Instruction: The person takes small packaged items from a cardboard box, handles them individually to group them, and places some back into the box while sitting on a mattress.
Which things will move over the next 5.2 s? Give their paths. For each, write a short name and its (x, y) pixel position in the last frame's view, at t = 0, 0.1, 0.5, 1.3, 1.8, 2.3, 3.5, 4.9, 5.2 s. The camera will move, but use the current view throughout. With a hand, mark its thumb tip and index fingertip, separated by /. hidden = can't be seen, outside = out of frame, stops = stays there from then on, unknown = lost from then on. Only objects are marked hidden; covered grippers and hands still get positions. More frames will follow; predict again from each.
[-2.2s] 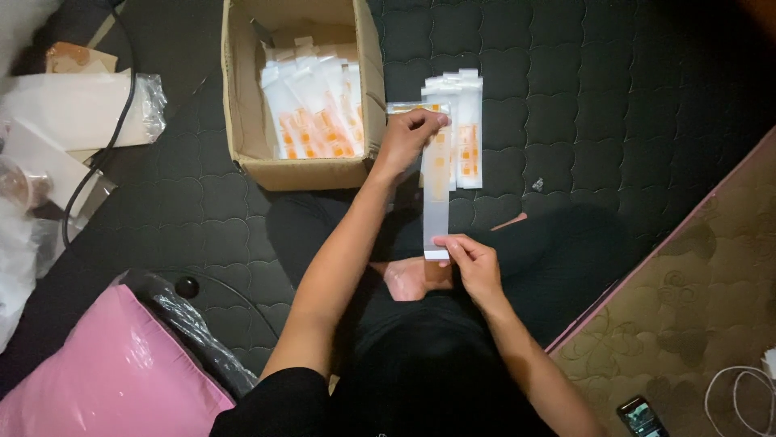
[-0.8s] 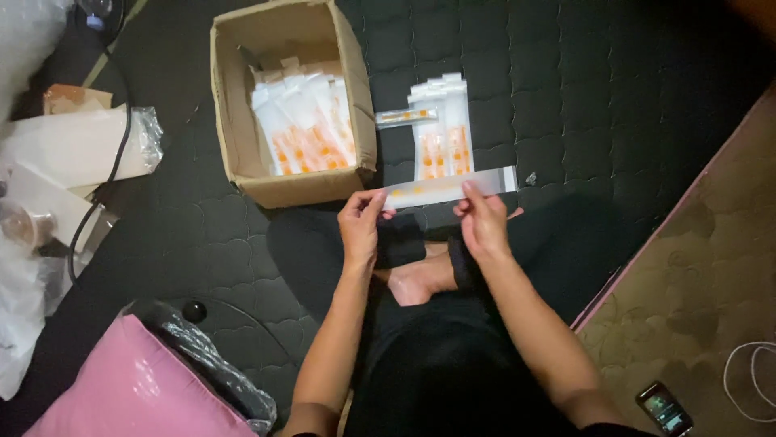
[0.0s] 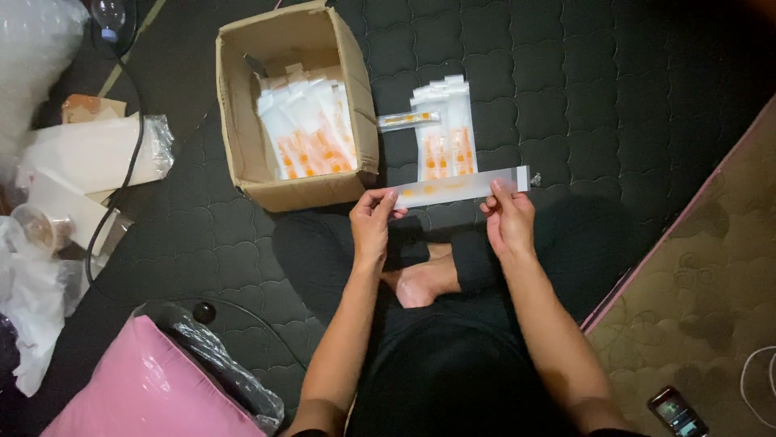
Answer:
translucent plastic sleeve with orange print: (460, 188) (460, 188) (459, 188) (458, 188) (462, 192) (440, 186) (442, 188) (425, 188) (431, 190)
left hand: (393, 192)/(393, 190) (393, 193)/(393, 191) (393, 194)/(393, 191) (392, 198)/(392, 196) (441, 197)/(441, 183) (430, 134)/(428, 137) (431, 140)/(429, 139) (414, 113)/(421, 119) (417, 114)/(425, 121)
right hand: (492, 181)/(497, 185) (493, 182)/(497, 186) (492, 180)/(497, 186) (492, 179)/(494, 181) (454, 170)/(457, 165) (443, 210)/(443, 205) (452, 251)/(456, 251) (441, 228)/(427, 232) (452, 240)/(438, 245)

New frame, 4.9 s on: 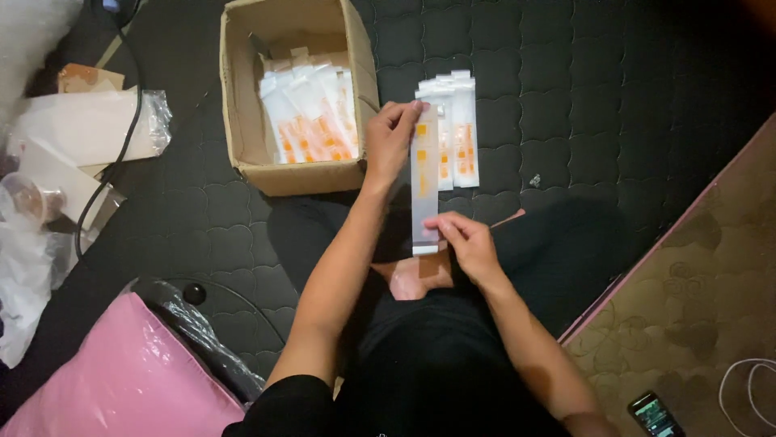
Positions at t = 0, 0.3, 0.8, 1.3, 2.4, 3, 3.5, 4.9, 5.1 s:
translucent plastic sleeve with orange print: (424, 178) (430, 182) (433, 182) (432, 183) (447, 194) (453, 181) (453, 181) (434, 168) (441, 171)
left hand: (419, 102)/(426, 109) (421, 103)/(429, 111) (427, 104)/(433, 113) (425, 106)/(430, 113) (419, 199)/(422, 200) (391, 186)/(392, 186) (391, 188)/(392, 189) (430, 110)/(426, 114) (440, 118)/(435, 120)
right hand: (438, 220)/(424, 223) (448, 233)/(434, 237) (450, 234)/(436, 238) (448, 234)/(434, 238) (429, 197)/(432, 198) (493, 183)/(498, 189) (492, 182)/(498, 187) (442, 216)/(442, 212) (446, 222)/(447, 218)

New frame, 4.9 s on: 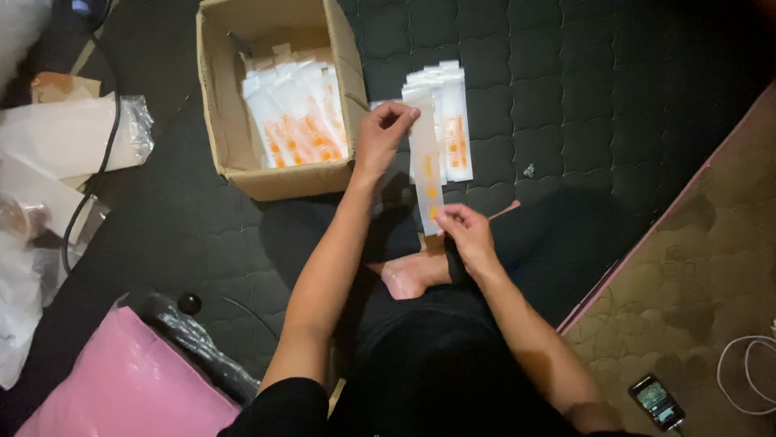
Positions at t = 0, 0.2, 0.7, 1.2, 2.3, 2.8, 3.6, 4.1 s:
translucent plastic sleeve with orange print: (426, 166) (433, 169) (428, 168) (452, 149) (428, 130) stops
translucent plastic sleeve with orange print: hidden hidden hidden hidden hidden hidden (291, 114) (327, 121)
left hand: (418, 107)/(415, 112) (429, 115)/(424, 117) (427, 119)/(423, 119) (406, 113)/(411, 99) (399, 112)/(400, 91) (267, 35)/(268, 25) (270, 79)/(258, 63) (318, 106)/(316, 95)
right hand: (436, 214)/(436, 210) (441, 220)/(441, 215) (445, 179)/(442, 174) (455, 155)/(457, 150) (428, 137)/(439, 143) (323, 83)/(329, 82) (297, 97)/(297, 102) (327, 117)/(331, 116)

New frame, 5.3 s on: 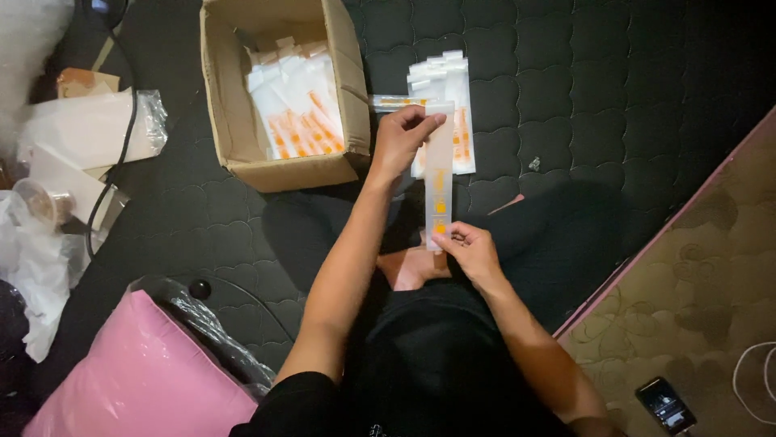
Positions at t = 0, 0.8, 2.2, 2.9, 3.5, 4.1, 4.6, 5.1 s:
translucent plastic sleeve with orange print: (439, 176) (450, 172) (443, 179) (445, 172) (450, 183) (432, 191) stops
left hand: (441, 117)/(437, 121) (403, 140)/(399, 137) (386, 182)/(385, 181) (388, 181)/(387, 181) (439, 179)/(434, 159) (436, 143)/(433, 143) (429, 132)/(428, 128) (433, 130)/(431, 128)
right hand: (433, 235)/(436, 234) (494, 205)/(494, 209) (493, 170)/(498, 172) (497, 163)/(502, 165) (452, 171)/(455, 168) (426, 201)/(430, 200) (432, 243)/(429, 241) (433, 245)/(427, 240)

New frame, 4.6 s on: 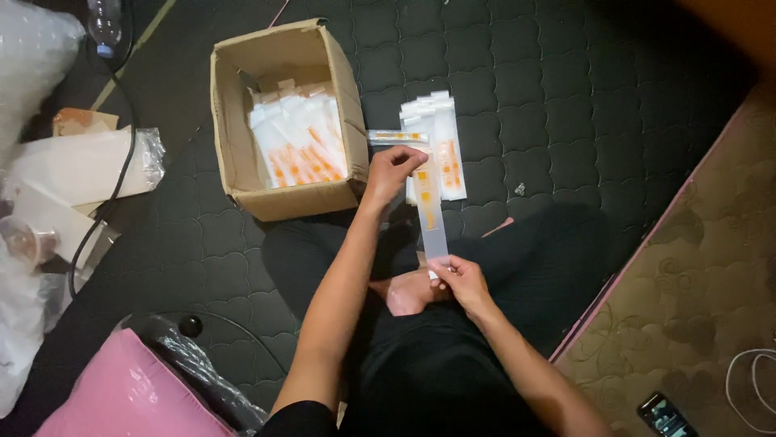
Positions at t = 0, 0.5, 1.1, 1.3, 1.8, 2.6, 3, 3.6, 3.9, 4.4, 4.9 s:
translucent plastic sleeve with orange print: (429, 214) (430, 211) (430, 213) (438, 208) (458, 210) (437, 197) (443, 193) (442, 196) (432, 206) (420, 185) (427, 185)
left hand: (427, 157)/(425, 155) (430, 156)/(428, 155) (426, 158)/(424, 156) (413, 157)/(411, 157) (399, 208)/(399, 205) (374, 203)/(374, 201) (382, 203)/(381, 201) (421, 194)/(420, 186) (430, 163)/(431, 168) (417, 128)/(417, 132) (425, 130)/(425, 132)
right hand: (431, 264)/(428, 262) (433, 266)/(427, 261) (434, 268)/(429, 264) (459, 257)/(456, 256) (462, 220)/(460, 217) (470, 194)/(475, 196) (475, 186)/(480, 189) (436, 179)/(440, 178) (426, 192)/(430, 190) (434, 241)/(432, 237) (442, 241)/(438, 241)

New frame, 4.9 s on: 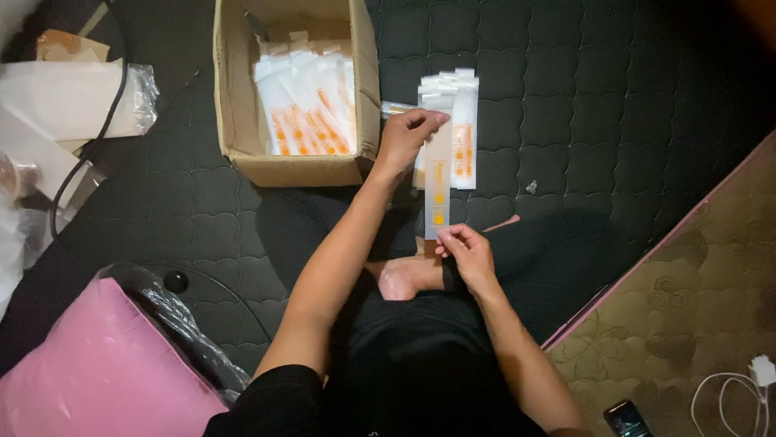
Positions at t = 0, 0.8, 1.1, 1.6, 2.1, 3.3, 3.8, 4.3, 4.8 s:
translucent plastic sleeve with orange print: (438, 174) (459, 212) (447, 217) (436, 192) (438, 189) (467, 181) (456, 195) (457, 189) (457, 187)
left hand: (446, 115)/(445, 117) (445, 214)/(438, 202) (453, 174)/(450, 168) (440, 123)/(437, 124) (444, 118)/(441, 118) (402, 174)/(404, 170) (396, 190)/(396, 185) (393, 186)/(394, 183) (391, 185)/(392, 183)
right hand: (443, 233)/(440, 231) (485, 207)/(469, 194) (457, 188)/(452, 184) (440, 224)/(434, 220) (442, 248)/(436, 245) (498, 196)/(502, 197) (443, 188)/(448, 188) (487, 187)/(490, 189) (488, 183)/(489, 186)

